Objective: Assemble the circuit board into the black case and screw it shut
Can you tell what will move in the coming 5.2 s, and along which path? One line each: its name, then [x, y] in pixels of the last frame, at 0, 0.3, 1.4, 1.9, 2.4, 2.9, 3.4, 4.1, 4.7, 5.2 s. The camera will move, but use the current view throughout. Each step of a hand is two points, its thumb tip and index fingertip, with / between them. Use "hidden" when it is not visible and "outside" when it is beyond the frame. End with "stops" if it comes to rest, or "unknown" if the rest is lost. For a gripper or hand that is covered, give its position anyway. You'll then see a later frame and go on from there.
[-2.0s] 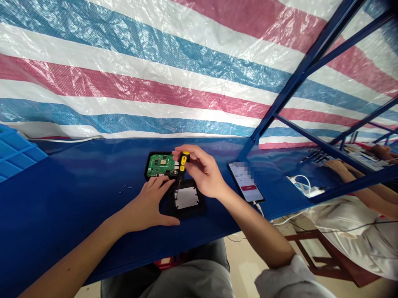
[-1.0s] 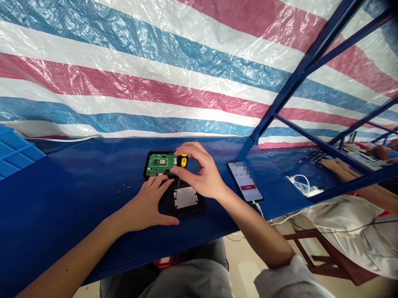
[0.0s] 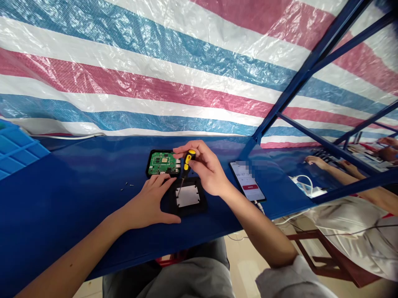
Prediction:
right hand: [188, 160]/[180, 152] [183, 163]/[175, 154] [189, 161]/[180, 149] [188, 161]/[180, 152] [184, 161]/[178, 153] [179, 164]/[177, 156] [184, 161]/[177, 152] [182, 162]/[177, 151] [184, 164]/[178, 155] [179, 165]/[174, 153]

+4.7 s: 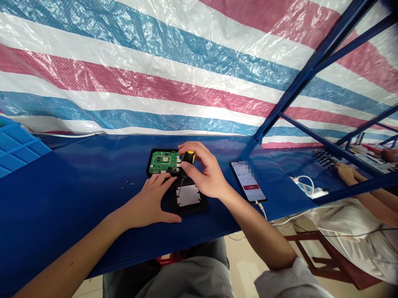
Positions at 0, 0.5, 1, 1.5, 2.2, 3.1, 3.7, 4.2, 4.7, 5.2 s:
yellow and black screwdriver: [186, 165] [186, 165] [187, 165] [186, 164] [186, 164] [186, 163] [191, 164] [193, 163] [197, 163] [205, 165]
left hand: [180, 218]/[177, 178] [179, 217]/[177, 178] [178, 217]/[177, 178] [181, 218]/[176, 178] [178, 217]/[177, 177] [178, 218]/[177, 178] [180, 217]/[178, 178] [178, 217]/[178, 178] [178, 199]/[178, 190] [179, 198]/[178, 200]
right hand: [185, 163]/[180, 154] [180, 165]/[175, 152] [179, 164]/[175, 147] [180, 164]/[176, 155] [180, 165]/[178, 155] [178, 166]/[179, 154] [189, 154]/[188, 147] [190, 154]/[192, 149] [192, 154]/[196, 150] [200, 155]/[204, 152]

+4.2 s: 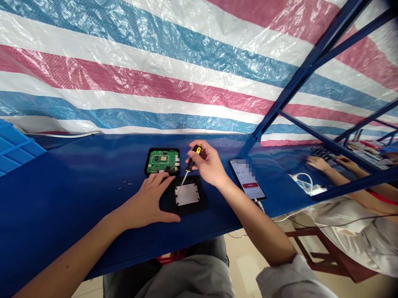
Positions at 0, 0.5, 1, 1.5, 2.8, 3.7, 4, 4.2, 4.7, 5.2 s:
yellow and black screwdriver: [192, 161] [195, 162] [203, 163] [200, 168] [188, 186] stops
left hand: [177, 217]/[176, 177] [176, 198]/[177, 189] [177, 197]/[177, 200] [178, 193]/[173, 199] [176, 195]/[173, 198] [170, 196]/[175, 199] [169, 194]/[174, 200] [170, 196]/[176, 201] [175, 196]/[177, 200] [177, 196]/[176, 199]
right hand: [188, 152]/[190, 148] [190, 153]/[194, 149] [199, 154]/[203, 151] [195, 158]/[198, 155] [182, 175]/[186, 176] stops

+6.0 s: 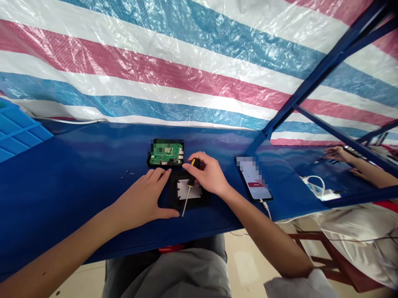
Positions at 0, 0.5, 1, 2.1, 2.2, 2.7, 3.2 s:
yellow and black screwdriver: [192, 178] [209, 163] [213, 163] [211, 169] [210, 168] [211, 167] [213, 166]
left hand: [179, 212]/[173, 175] [182, 214]/[177, 174] [186, 215]/[182, 170] [186, 214]/[180, 173] [184, 213]/[179, 172] [181, 217]/[182, 173] [182, 207]/[175, 165]
right hand: [184, 165]/[188, 164] [207, 150]/[210, 149] [214, 151]/[218, 150] [211, 157]/[217, 155] [209, 158]/[215, 155] [210, 156]/[214, 155] [211, 155]/[216, 153]

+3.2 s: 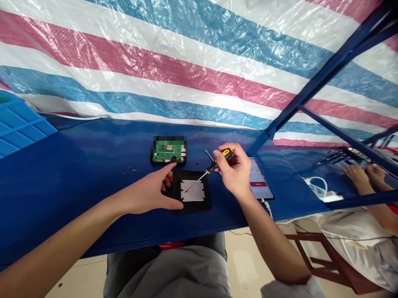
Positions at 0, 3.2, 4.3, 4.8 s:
yellow and black screwdriver: [215, 164] [231, 162] [195, 169] [184, 168]
right hand: [214, 153]/[219, 152] [238, 144]/[243, 148] [184, 166]/[187, 166] [180, 169]/[170, 159]

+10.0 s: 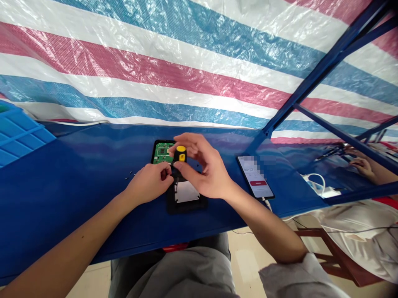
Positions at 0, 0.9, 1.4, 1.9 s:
yellow and black screwdriver: [179, 160] [180, 162] [186, 156] [194, 153]
right hand: [180, 162]/[173, 145] [180, 167]/[167, 154] [184, 159]/[179, 143] [192, 150]/[194, 140]

